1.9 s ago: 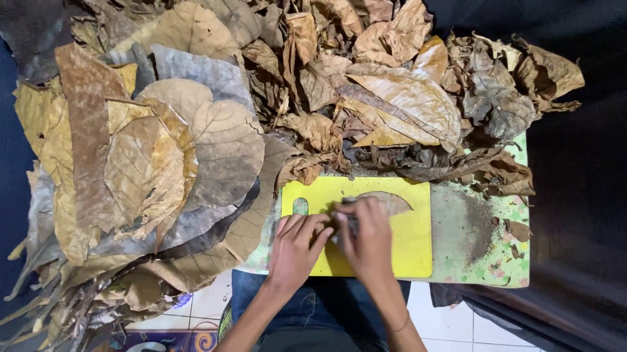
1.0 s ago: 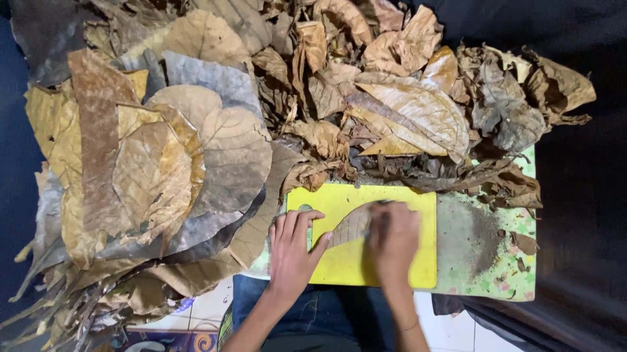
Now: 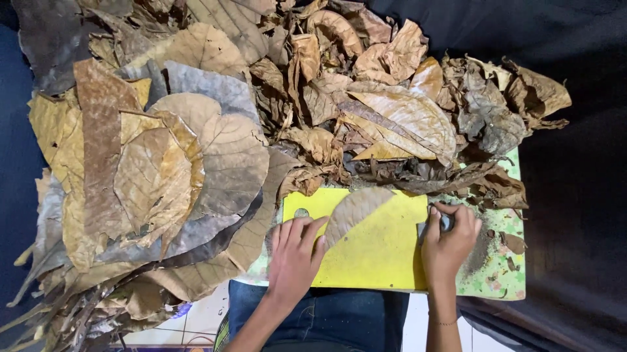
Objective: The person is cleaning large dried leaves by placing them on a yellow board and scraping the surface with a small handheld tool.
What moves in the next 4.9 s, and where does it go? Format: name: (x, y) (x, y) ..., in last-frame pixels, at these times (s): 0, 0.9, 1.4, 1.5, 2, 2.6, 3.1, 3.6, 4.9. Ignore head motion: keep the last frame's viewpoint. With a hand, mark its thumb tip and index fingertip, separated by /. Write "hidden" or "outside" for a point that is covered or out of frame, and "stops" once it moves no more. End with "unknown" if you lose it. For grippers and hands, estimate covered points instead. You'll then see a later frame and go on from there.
small grey scraping tool: (441, 222) (440, 228) (438, 227) (438, 227) (436, 226) (450, 234) (448, 232) (446, 230) (335, 258)
pale yellow-tan half leaf: (355, 210) (354, 237) (95, 150) (104, 153) (139, 170) stops
golden-brown half leaf: (408, 116) (408, 116) (408, 116) (408, 116) (408, 116) (402, 126) (400, 115) (379, 231) (375, 241)
left hand: (322, 241)/(323, 218) (325, 242)/(326, 226) (66, 206)/(34, 191) (79, 208)/(48, 189) (185, 201)/(166, 177) (382, 122)/(378, 89) (375, 111)/(373, 105) (337, 245)/(334, 242) (327, 253)/(311, 214)

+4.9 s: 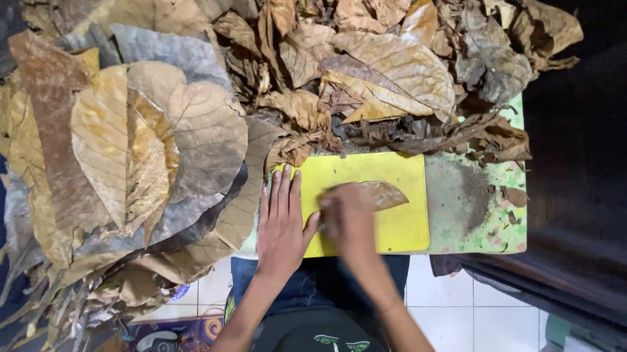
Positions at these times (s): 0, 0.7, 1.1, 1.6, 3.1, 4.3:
small grey scraping tool: (326, 217) (326, 209) (430, 193) (387, 201) (442, 202) (441, 204)
golden-brown half leaf: (370, 197) (376, 195) (361, 198) (355, 199) (360, 194) (353, 207)
left hand: (319, 212)/(298, 174) (317, 212)/(298, 172) (318, 209)/(298, 170) (315, 211)/(291, 171) (321, 216)/(313, 185) (295, 224)/(316, 205)
right hand: (327, 202)/(323, 201) (321, 206)/(326, 204) (432, 181)/(432, 180) (391, 180)/(392, 182) (434, 190)/(437, 188) (430, 190)/(433, 192)

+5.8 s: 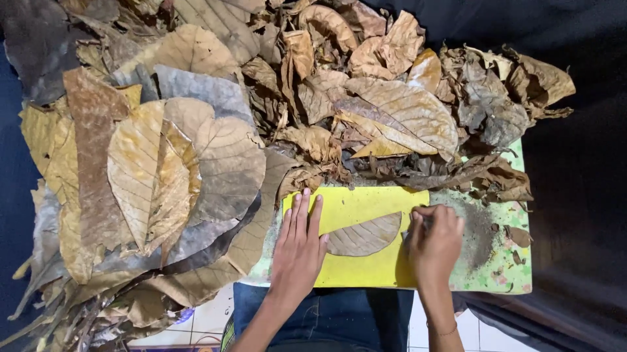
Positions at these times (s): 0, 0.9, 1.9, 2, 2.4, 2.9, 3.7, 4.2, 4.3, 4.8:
small grey scraping tool: (421, 227) (349, 245) (457, 222) (455, 223) (452, 217) (457, 223) (464, 224) (466, 227) stops
golden-brown half leaf: (362, 238) (369, 229) (355, 239) (338, 233) (103, 179) (121, 164) (150, 173) stops
brown veined half leaf: (409, 111) (409, 111) (409, 111) (409, 111) (409, 111) (409, 111) (409, 111) (417, 110) (428, 103) (357, 203)
left hand: (326, 237)/(316, 198) (324, 237)/(314, 197) (329, 240)/(325, 242) (299, 231)/(297, 228) (68, 199)/(55, 203) (94, 187)/(86, 170) (372, 101)/(369, 72) (382, 90)/(382, 83) (381, 110)/(384, 103) (329, 248)/(329, 239)
right hand: (416, 211)/(420, 214) (342, 237)/(345, 234) (446, 209)/(451, 215) (444, 212)/(451, 219) (442, 205)/(448, 212) (449, 212)/(453, 216) (453, 212)/(457, 217) stops

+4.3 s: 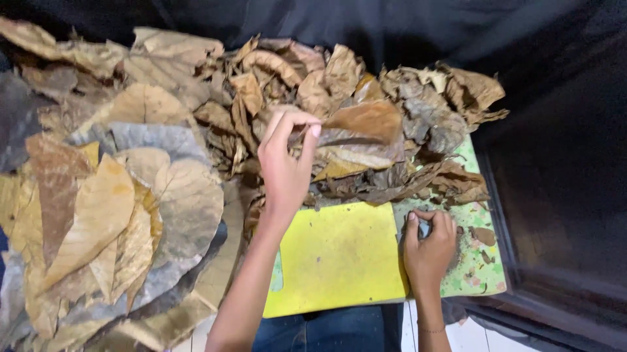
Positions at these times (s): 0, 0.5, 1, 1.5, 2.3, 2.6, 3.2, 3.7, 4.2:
small grey scraping tool: (423, 229) (426, 232) (425, 233) (366, 251) (363, 247) (329, 261) (307, 261) (335, 257) (401, 232)
brown veined half leaf: (362, 121) (324, 220) (344, 254) (338, 251) (339, 251) (355, 246) (356, 242) (341, 248) (348, 248)
left hand: (315, 132)/(316, 127) (297, 267)/(297, 259) (297, 280)/(294, 278) (304, 266)/(298, 232) (306, 269)/(291, 230) stops
right hand: (412, 217)/(417, 220) (415, 220)/(418, 224) (414, 220)/(417, 224) (357, 234)/(361, 234) (369, 232)/(368, 229) (325, 251)/(328, 246) (311, 256)/(309, 251) (335, 243)/(332, 241) (405, 215)/(406, 217)

